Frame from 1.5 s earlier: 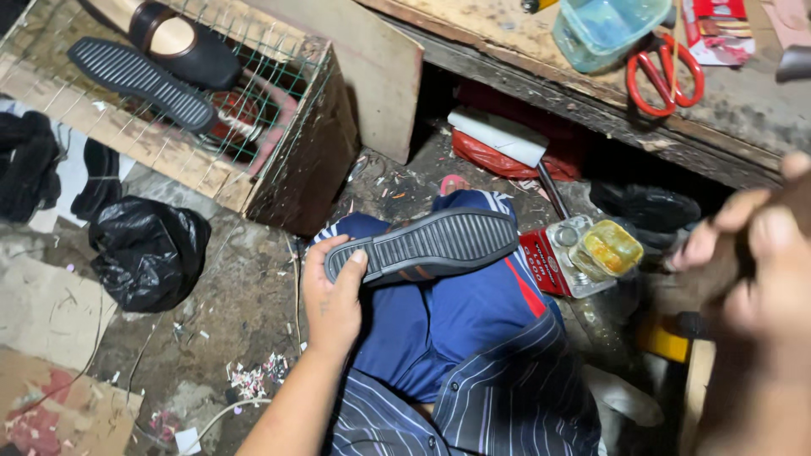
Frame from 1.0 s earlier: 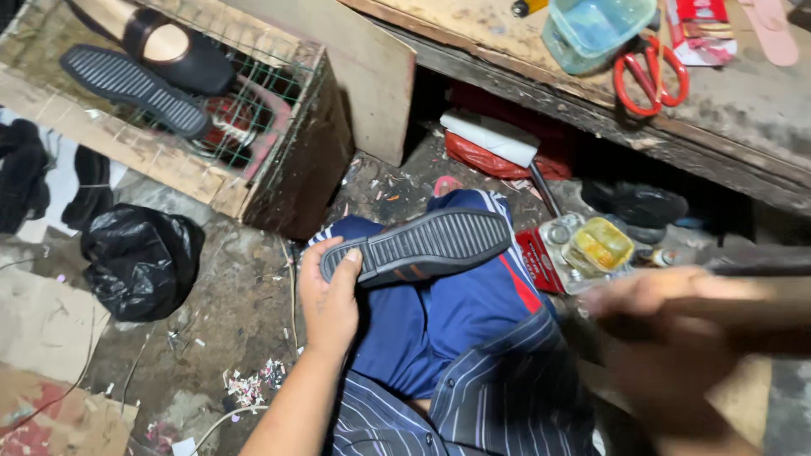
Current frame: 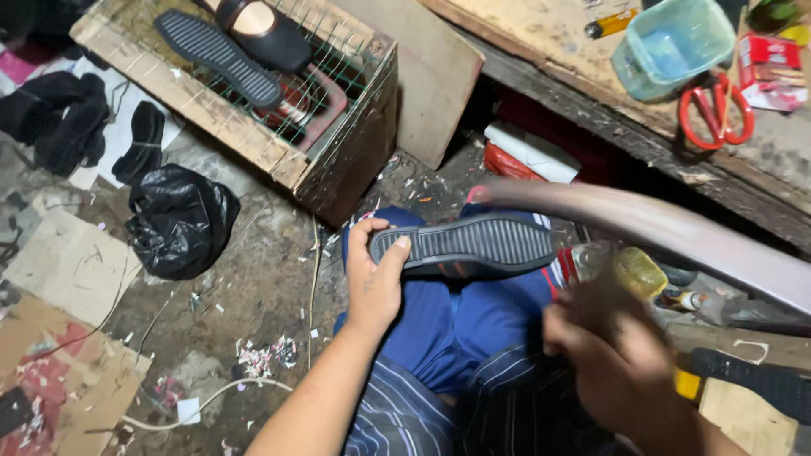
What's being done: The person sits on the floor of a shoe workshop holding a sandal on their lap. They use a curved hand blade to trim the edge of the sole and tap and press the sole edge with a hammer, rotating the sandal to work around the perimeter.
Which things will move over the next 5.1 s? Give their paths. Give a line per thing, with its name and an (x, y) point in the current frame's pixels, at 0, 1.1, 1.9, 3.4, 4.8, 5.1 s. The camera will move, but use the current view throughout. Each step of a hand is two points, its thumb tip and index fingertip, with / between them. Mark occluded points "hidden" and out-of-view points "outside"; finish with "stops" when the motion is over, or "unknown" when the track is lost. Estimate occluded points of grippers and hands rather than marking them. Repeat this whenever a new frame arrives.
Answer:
black shoe with brown strap on a wooden last: (461, 246) (429, 275) (403, 299) (413, 285) (394, 259) (399, 285)
cobbler's hammer with long curved head and wooden handle: (608, 247) (687, 304) (481, 278) (501, 247) (525, 246) (525, 292)
left hand: (404, 242)/(386, 224) (387, 269)/(372, 219) (402, 258)/(390, 244) (409, 234)/(410, 228) (429, 294)/(383, 230) (429, 324)/(395, 282)
right hand: (537, 319)/(542, 320) (623, 305)/(611, 299) (443, 304)/(449, 300) (463, 257)/(481, 260) (481, 266)/(500, 264) (462, 311)/(491, 309)

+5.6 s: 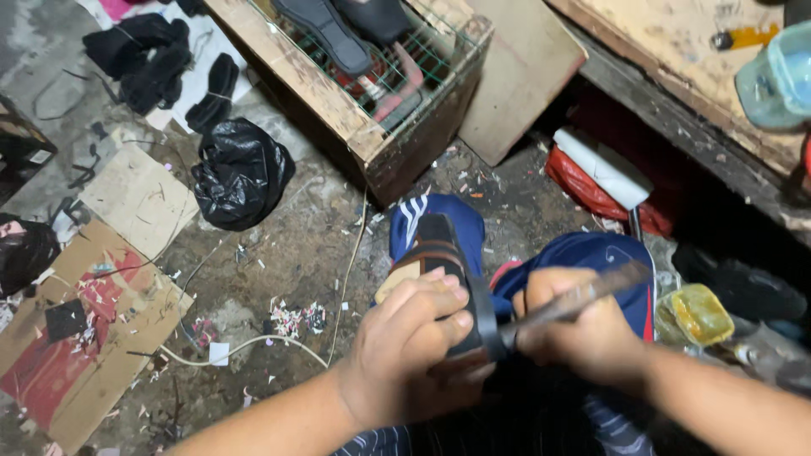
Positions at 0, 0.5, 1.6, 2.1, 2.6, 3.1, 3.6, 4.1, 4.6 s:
black shoe with brown strap on a wooden last: (444, 294) (427, 269) (462, 220) (465, 225) (449, 219) (461, 235) (452, 294) (444, 289) (451, 286)
cobbler's hammer with long curved head and wooden handle: (570, 303) (554, 335) (572, 273) (557, 248) (595, 289) (548, 319) (561, 342) (534, 310) (529, 291)
left hand: (488, 367)/(469, 320) (427, 290)/(434, 253) (471, 260)/(435, 226) (473, 276)/(431, 226) (448, 249)/(432, 219) (446, 282)/(428, 222) (413, 203)/(448, 216) (404, 204)/(438, 218) (422, 195)/(462, 218)
right hand: (516, 342)/(550, 334) (500, 352)/(525, 348) (510, 289)/(549, 297) (503, 270)/(524, 277) (528, 284)/(543, 295) (496, 339)/(521, 299) (512, 355)/(531, 345) (481, 316)/(498, 309) (476, 322)/(500, 313)

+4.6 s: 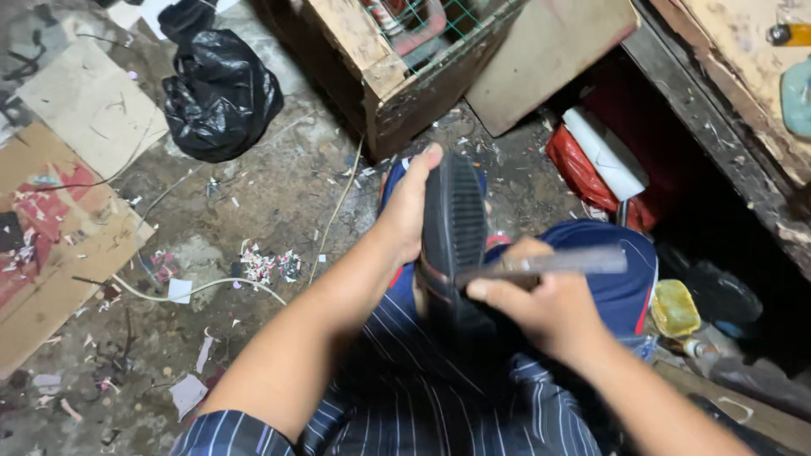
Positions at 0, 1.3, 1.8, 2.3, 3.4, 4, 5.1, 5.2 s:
black shoe with brown strap on a wooden last: (452, 251) (470, 260) (474, 250) (487, 236) (511, 262) (510, 257) (456, 175) (458, 176)
cobbler's hammer with long curved head and wooden handle: (539, 266) (574, 260) (577, 184) (601, 216) (643, 332) (674, 311) (549, 332) (564, 322)
left hand: (437, 146)/(475, 180) (470, 146)/(476, 171) (478, 142)/(483, 171) (516, 282)/(486, 170) (518, 313)/(542, 232) (518, 301)/(545, 227) (478, 188)/(460, 181) (482, 193)/(457, 181)
right hand: (478, 291)/(503, 284) (527, 258)/(544, 265) (521, 194)/(535, 204) (546, 232)/(556, 233) (561, 323)/(588, 328) (565, 315)/(602, 321) (483, 310)/(515, 318) (490, 306)/(535, 316)

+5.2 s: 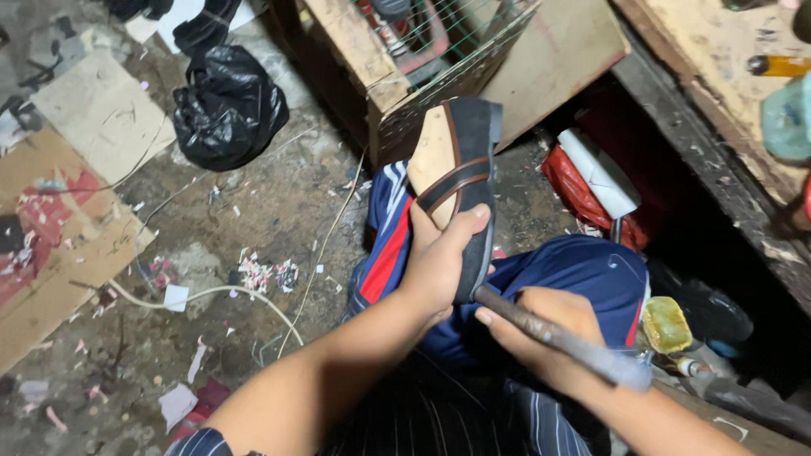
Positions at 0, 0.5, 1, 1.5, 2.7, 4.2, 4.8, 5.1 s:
black shoe with brown strap on a wooden last: (457, 193) (461, 191) (518, 234) (516, 234) (525, 225) (534, 233) stops
cobbler's hammer with long curved head and wooden handle: (558, 337) (573, 301) (649, 298) (655, 291) (613, 302) outside (539, 251) outside
left hand: (480, 209)/(456, 197) (483, 220)/(458, 191) (485, 169)/(479, 149) (495, 165)/(479, 153) (477, 217)/(467, 188) (487, 206)/(474, 194) (487, 195)/(480, 179) (468, 187)/(474, 175)
right hand: (486, 319)/(530, 331) (513, 297)/(541, 283) (611, 304)/(618, 281) (591, 301)/(612, 296) (559, 317)/(560, 306) (730, 405)/(676, 339) (536, 321)/(554, 325) (609, 345)/(625, 317)

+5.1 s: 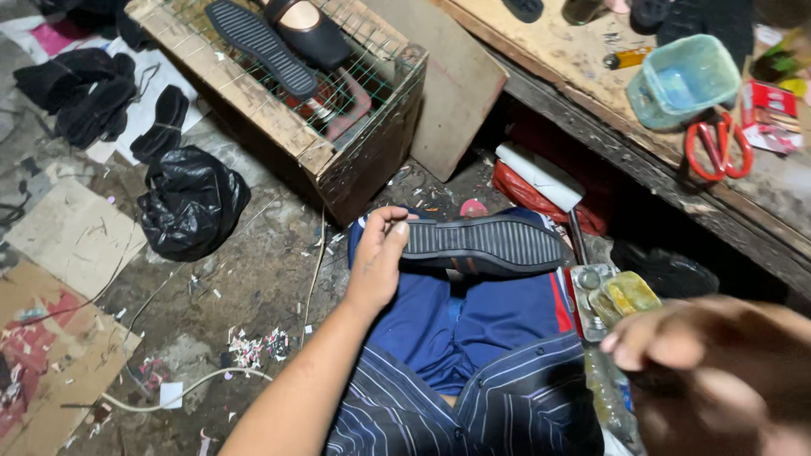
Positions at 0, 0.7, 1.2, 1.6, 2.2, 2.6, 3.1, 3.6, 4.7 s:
cobbler's hammer with long curved head and wooden handle: (748, 374) (563, 258) (721, 252) outside (596, 280) (532, 278) (652, 324) (685, 338) outside
left hand: (403, 224)/(408, 212) (445, 258)/(432, 228) (445, 252)/(451, 232) (446, 272)/(455, 229) (443, 269)/(452, 229) (445, 267)/(452, 230) (486, 287)/(520, 202) (481, 268)/(510, 217) (481, 281)/(513, 223)
right hand: (557, 333)/(566, 305) (564, 331)/(575, 334) (630, 319)/(610, 323) (656, 341)/(655, 322) (585, 351)/(588, 356) (548, 356)/(564, 341) (591, 365)/(591, 360) (615, 371)/(618, 363) (717, 368)/(673, 345)

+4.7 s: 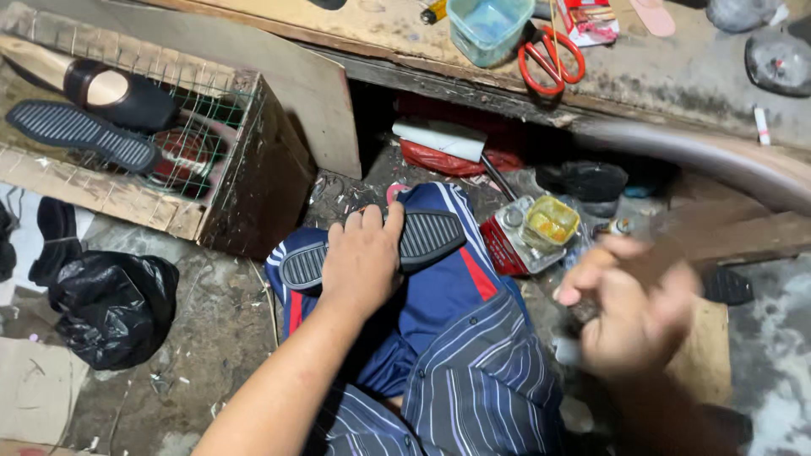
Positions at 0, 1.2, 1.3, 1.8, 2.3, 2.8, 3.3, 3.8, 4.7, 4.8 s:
black shoe with brown strap on a wooden last: (373, 251) (372, 236) (365, 231) (303, 323) (315, 338) (308, 332) (304, 319) (312, 312) (330, 348) (320, 336)
cobbler's hammer with long curved head and wooden handle: (697, 209) (523, 208) (601, 224) (472, 294) (396, 280) (388, 275) (381, 249) (302, 182) (441, 285) (437, 265)
left hand: (392, 271)/(395, 206) (356, 279)/(337, 231) (364, 301)/(345, 228) (208, 272)/(242, 261) (232, 261)/(281, 270) (248, 258)/(266, 250) (246, 243)/(276, 248) (259, 234)/(289, 237) (318, 235)/(348, 272) (298, 228)/(335, 266)
right hand: (585, 274)/(554, 265) (492, 277)/(494, 262) (493, 276)/(494, 255) (412, 357)/(387, 305) (375, 312)/(380, 303) (363, 312)/(371, 299) (349, 284)/(359, 262) (277, 231)/(292, 221) (381, 316)/(403, 301) (376, 302)/(409, 291)

